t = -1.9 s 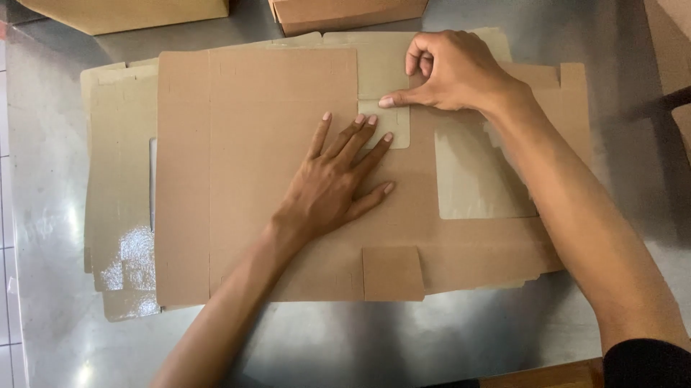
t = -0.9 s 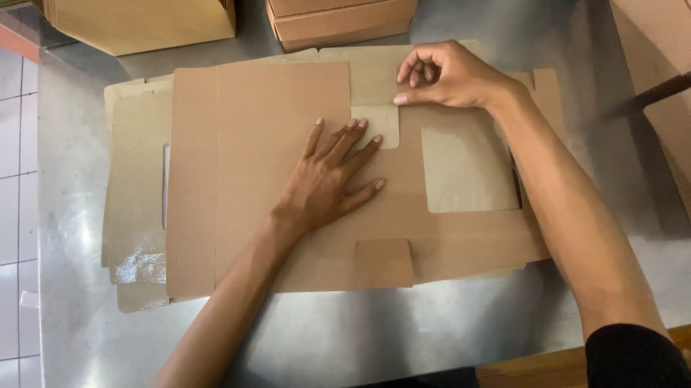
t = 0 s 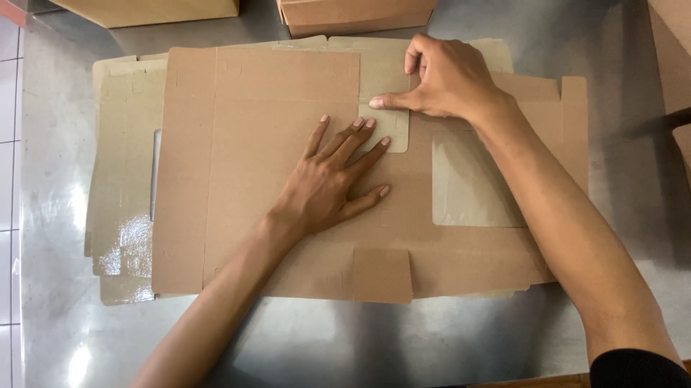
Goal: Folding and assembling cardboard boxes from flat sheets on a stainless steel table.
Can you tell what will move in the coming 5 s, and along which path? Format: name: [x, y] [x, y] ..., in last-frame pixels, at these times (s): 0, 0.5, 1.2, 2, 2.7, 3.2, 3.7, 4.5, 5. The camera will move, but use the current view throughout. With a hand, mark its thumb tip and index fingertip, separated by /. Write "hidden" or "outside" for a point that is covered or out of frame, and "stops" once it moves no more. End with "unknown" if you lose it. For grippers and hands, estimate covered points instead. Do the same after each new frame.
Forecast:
flat brown cardboard box blank with window: [371, 177] [372, 177] [378, 183] [390, 186] [346, 163] [381, 212] [373, 218] [376, 227] [365, 212]
left hand: [387, 186]/[390, 138] [386, 189]/[389, 140] [380, 188]/[381, 138] [401, 157]/[396, 97] [355, 256]/[407, 225] [314, 303]/[360, 290] [344, 365]/[393, 314] outside/[372, 301] [277, 351]/[261, 307]
right hand: [374, 108]/[414, 74] [354, 105]/[412, 76] [451, 160]/[452, 148] [415, 280]/[386, 271] unknown

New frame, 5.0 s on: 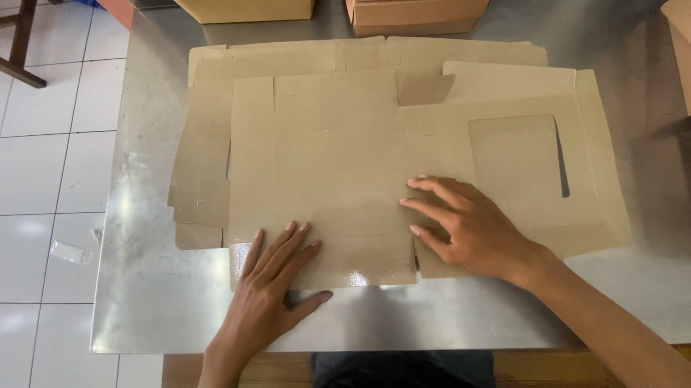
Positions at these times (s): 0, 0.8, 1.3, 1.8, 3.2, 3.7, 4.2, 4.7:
flat brown cardboard box blank with window: [413, 170] [432, 138] [436, 130] stops
left hand: [327, 291]/[319, 245] [332, 204]/[330, 198] [335, 177]/[322, 170] [345, 167]/[311, 135] [426, 267]/[391, 172] [391, 253]/[352, 182] [374, 258]/[324, 185] [377, 258]/[323, 186]
right hand: [415, 228]/[403, 201] [436, 196]/[430, 170] [457, 172]/[446, 155] [420, 205]/[397, 186] [397, 226]/[392, 185] [397, 230]/[392, 187] [358, 187]/[370, 186] [347, 182]/[350, 146]

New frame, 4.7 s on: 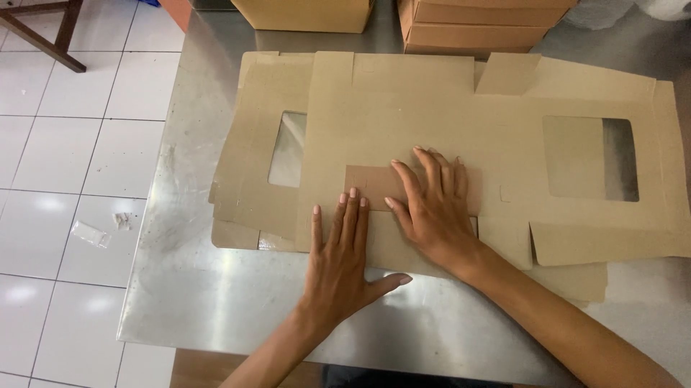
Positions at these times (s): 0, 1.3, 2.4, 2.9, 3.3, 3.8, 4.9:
flat brown cardboard box blank with window: [486, 153] [497, 155] [495, 156] [495, 154] [498, 155] [504, 154] [503, 160]
left hand: [412, 279]/[366, 200] [485, 283]/[457, 214] [407, 258]/[389, 205] [411, 260]/[389, 204] [428, 254]/[393, 204] [470, 282]/[446, 213] [421, 258]/[395, 194]
right hand: [388, 198]/[396, 163] [471, 209]/[478, 170] [409, 242]/[392, 207] [432, 235]/[433, 186] [465, 238]/[477, 191] [475, 239]/[474, 201] [430, 230]/[421, 188]

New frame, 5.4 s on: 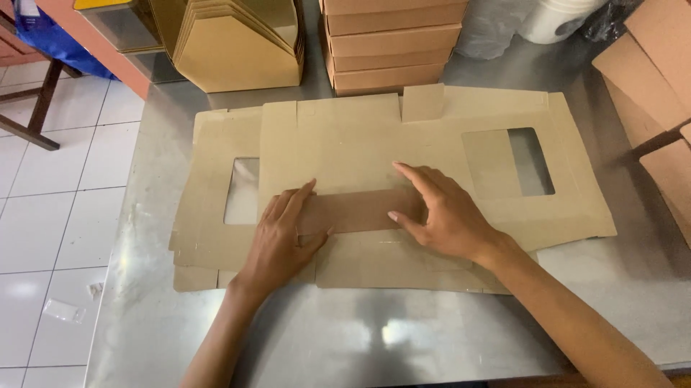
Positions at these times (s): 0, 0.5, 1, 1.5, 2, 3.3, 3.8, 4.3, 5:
flat brown cardboard box blank with window: [421, 172] [423, 192] [423, 194] [421, 192] [428, 196] [429, 211] [427, 209] [426, 207] [428, 215]
left hand: [326, 233]/[315, 185] [310, 189]/[313, 170] [309, 165]/[306, 123] [316, 170]/[311, 121] [311, 173]/[320, 137] [340, 203]/[350, 171] [342, 206]/[346, 173] [340, 203]/[345, 173] [395, 204]/[389, 155]
right hand: [398, 219]/[396, 170] [407, 191]/[396, 185] [389, 150]/[382, 111] [384, 150]/[378, 109] [386, 150]/[381, 134] [383, 196]/[379, 158] [356, 184]/[345, 146] [370, 172]/[371, 135] [391, 177]/[396, 138]

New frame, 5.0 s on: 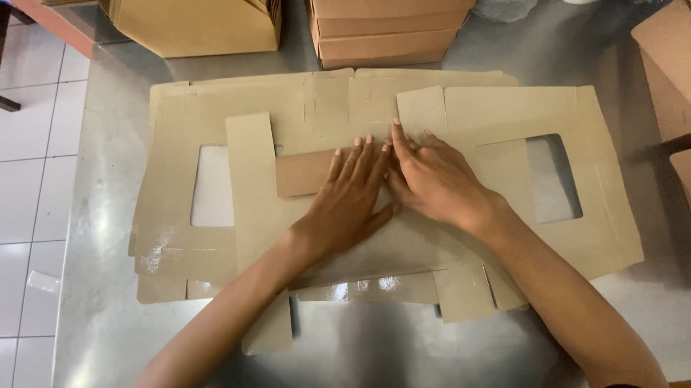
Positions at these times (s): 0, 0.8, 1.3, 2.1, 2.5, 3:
left hand: [391, 203]/[386, 144] [316, 198]/[295, 152] [333, 206]/[301, 160] [332, 204]/[301, 158] [344, 188]/[320, 162] [398, 209]/[365, 139]
right hand: [387, 171]/[395, 123] [386, 172]/[393, 132] [325, 195]/[300, 153] [366, 182]/[373, 125] [397, 179]/[406, 125] [405, 180]/[409, 127]

